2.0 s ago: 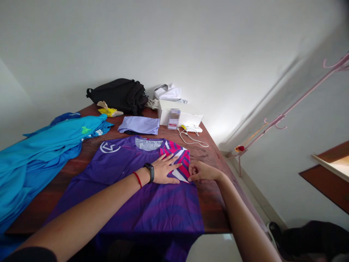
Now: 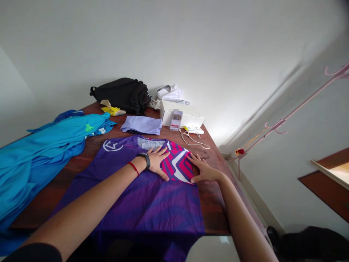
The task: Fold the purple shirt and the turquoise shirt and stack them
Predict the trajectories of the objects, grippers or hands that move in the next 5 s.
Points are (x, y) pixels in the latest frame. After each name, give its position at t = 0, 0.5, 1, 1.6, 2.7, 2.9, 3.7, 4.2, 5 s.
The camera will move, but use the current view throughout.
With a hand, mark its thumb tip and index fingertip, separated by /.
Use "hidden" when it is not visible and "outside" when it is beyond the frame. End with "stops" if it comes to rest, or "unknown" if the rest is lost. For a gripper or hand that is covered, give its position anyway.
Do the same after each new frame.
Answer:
purple sports shirt: (146, 191) (144, 188) (144, 188) (144, 188) (144, 188) (144, 188) (143, 182) (141, 184) (141, 184)
left hand: (165, 180)/(171, 153) (166, 180)/(170, 153) (182, 176)/(180, 159) (182, 178)/(182, 161) (194, 202)/(198, 180) (194, 203)/(198, 182) (193, 206)/(199, 182) (192, 208)/(199, 179) (192, 204)/(197, 179)
right hand: (190, 183)/(187, 157) (191, 158)/(189, 147) (178, 166)/(178, 155) (188, 157)/(188, 150) (188, 158)/(187, 148) (188, 160)/(186, 151) (187, 163)/(190, 164) (190, 158)/(191, 154) (188, 168)/(190, 152)

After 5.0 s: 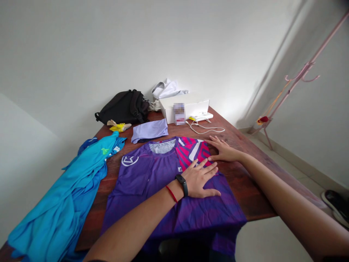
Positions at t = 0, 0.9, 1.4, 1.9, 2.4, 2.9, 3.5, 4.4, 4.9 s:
purple sports shirt: (166, 185) (166, 185) (166, 185) (167, 195) (169, 196) (168, 190) stops
left hand: (223, 195)/(221, 168) (220, 204)/(222, 178) (231, 244)/(244, 237) (138, 158)/(141, 155) (132, 160)/(135, 154) (114, 203)/(114, 194) (104, 207)/(105, 208) (106, 205)/(115, 200) (126, 164)/(126, 161)
right hand: (208, 159)/(205, 141) (205, 143)/(206, 137) (207, 139)/(207, 136) (159, 175)/(157, 175) (116, 191)/(114, 190) (123, 162)/(127, 159) (125, 161)/(125, 159) (139, 166)/(143, 160) (147, 167)/(150, 164)

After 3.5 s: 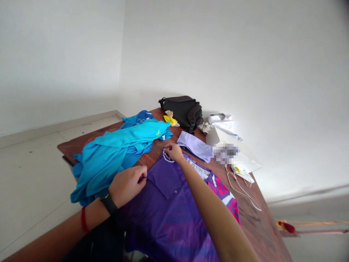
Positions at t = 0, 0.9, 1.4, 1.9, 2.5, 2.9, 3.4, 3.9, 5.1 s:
left hand: (143, 177)/(144, 179) (145, 177)/(151, 179) (167, 154)/(167, 152) (167, 149)/(165, 147) (162, 225)/(172, 197) (173, 210)/(173, 185) (173, 214)/(175, 192) (175, 203)/(177, 181) (168, 217)/(172, 192)
right hand: (164, 150)/(164, 149) (175, 166)/(179, 164) (181, 173)/(186, 174) (183, 166)/(184, 162) (182, 157)/(182, 155) (182, 154)/(183, 153) (175, 166)/(176, 158) (176, 158)/(171, 156) (176, 166)/(174, 164)

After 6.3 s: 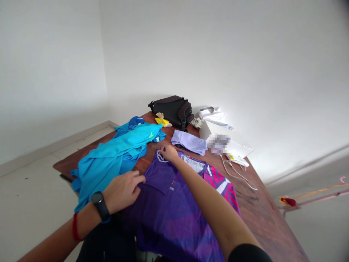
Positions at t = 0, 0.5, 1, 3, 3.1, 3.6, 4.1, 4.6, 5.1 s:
purple sports shirt: (179, 204) (176, 202) (178, 206) (178, 206) (178, 206) (180, 208) (183, 210) (183, 207) (186, 221)
left hand: (135, 185)/(143, 185) (167, 184)/(168, 164) (169, 161)/(168, 152) (112, 216)/(108, 213) (119, 216)/(114, 212) (122, 229)/(117, 222) (143, 259)/(133, 260) (208, 240)/(210, 236) (226, 219)/(223, 220)
right hand: (158, 151)/(162, 154) (172, 160)/(169, 157) (175, 195)/(171, 178) outside outside unknown

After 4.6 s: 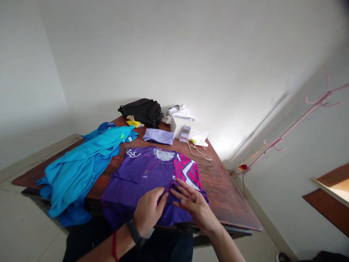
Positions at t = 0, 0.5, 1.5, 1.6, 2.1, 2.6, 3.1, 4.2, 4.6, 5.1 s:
purple sports shirt: (156, 186) (159, 196) (157, 185) (157, 184) (158, 187) (160, 187) (159, 188) stops
left hand: (167, 194)/(170, 193) (173, 174)/(175, 177) (163, 186)/(164, 183) (163, 186)/(164, 182) (162, 199)/(164, 190) (147, 218)/(148, 211) (116, 189)/(121, 183) (106, 171)/(110, 164) (105, 178)/(107, 178) (119, 174)/(121, 171)
right hand: (181, 201)/(177, 180) (171, 182)/(171, 171) (173, 165)/(175, 163) (173, 166)/(175, 166) (182, 161)/(177, 163) (208, 156)/(201, 156) (220, 157)/(213, 155) (227, 164)/(221, 163) (223, 164)/(218, 163) (217, 164)/(213, 163)

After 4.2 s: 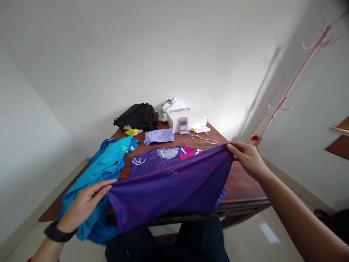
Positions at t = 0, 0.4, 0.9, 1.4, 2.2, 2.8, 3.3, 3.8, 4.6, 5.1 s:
purple sports shirt: (172, 188) (170, 187) (171, 185) (172, 186) (172, 186) (170, 189) (172, 208) (172, 183) (170, 176) (170, 177)
left hand: (112, 188)/(116, 180) (113, 195)/(116, 194) (127, 187)/(129, 183) (126, 190)/(131, 191) (128, 189)/(129, 186) (92, 213)/(93, 210) unknown
right hand: (227, 146)/(221, 145) (224, 146)/(219, 146) (219, 148)/(215, 148) (216, 152)/(211, 152) (217, 154)/(213, 154) (247, 173)/(241, 172) (284, 217)/(277, 216) (218, 149)/(218, 151) (200, 144)/(200, 146) (200, 144)/(200, 145)

